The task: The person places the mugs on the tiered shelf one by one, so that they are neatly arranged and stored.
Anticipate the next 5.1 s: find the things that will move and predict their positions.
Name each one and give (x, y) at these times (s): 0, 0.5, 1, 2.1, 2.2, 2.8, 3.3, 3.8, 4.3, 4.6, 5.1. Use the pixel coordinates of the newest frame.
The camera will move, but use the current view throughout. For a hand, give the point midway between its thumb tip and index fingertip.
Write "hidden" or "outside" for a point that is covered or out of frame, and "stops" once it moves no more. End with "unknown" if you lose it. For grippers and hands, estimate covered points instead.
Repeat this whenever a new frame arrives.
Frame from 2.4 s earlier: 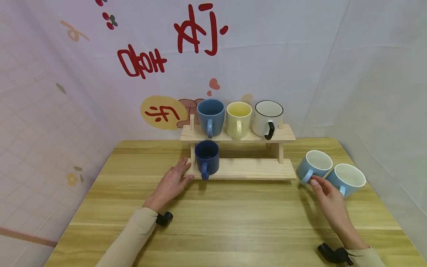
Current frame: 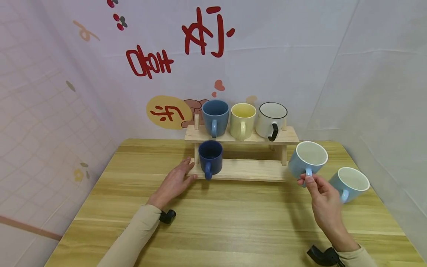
small light blue mug: (308, 160) (292, 160) (277, 161) (250, 163) (249, 162) (244, 161) stops
right hand: (306, 178) (292, 180) (278, 181) (251, 181) (249, 180) (244, 176) (240, 174) (243, 174) (270, 176) (295, 180) (345, 188)

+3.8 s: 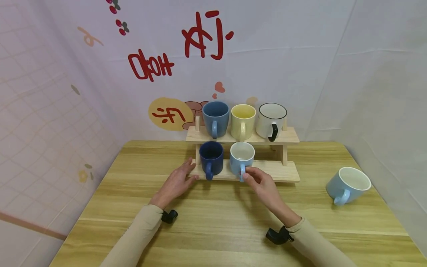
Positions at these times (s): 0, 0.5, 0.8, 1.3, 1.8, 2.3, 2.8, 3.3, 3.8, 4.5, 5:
wide light blue mug: (348, 185) (348, 185) (348, 185) (348, 185) (348, 185) (348, 185) (347, 184) (348, 182) (347, 175) (330, 166) (311, 163)
right hand: (243, 174) (270, 176) (294, 180) (345, 188) (367, 199) (348, 202) (340, 198) (349, 198) (350, 193) (333, 187) (316, 184)

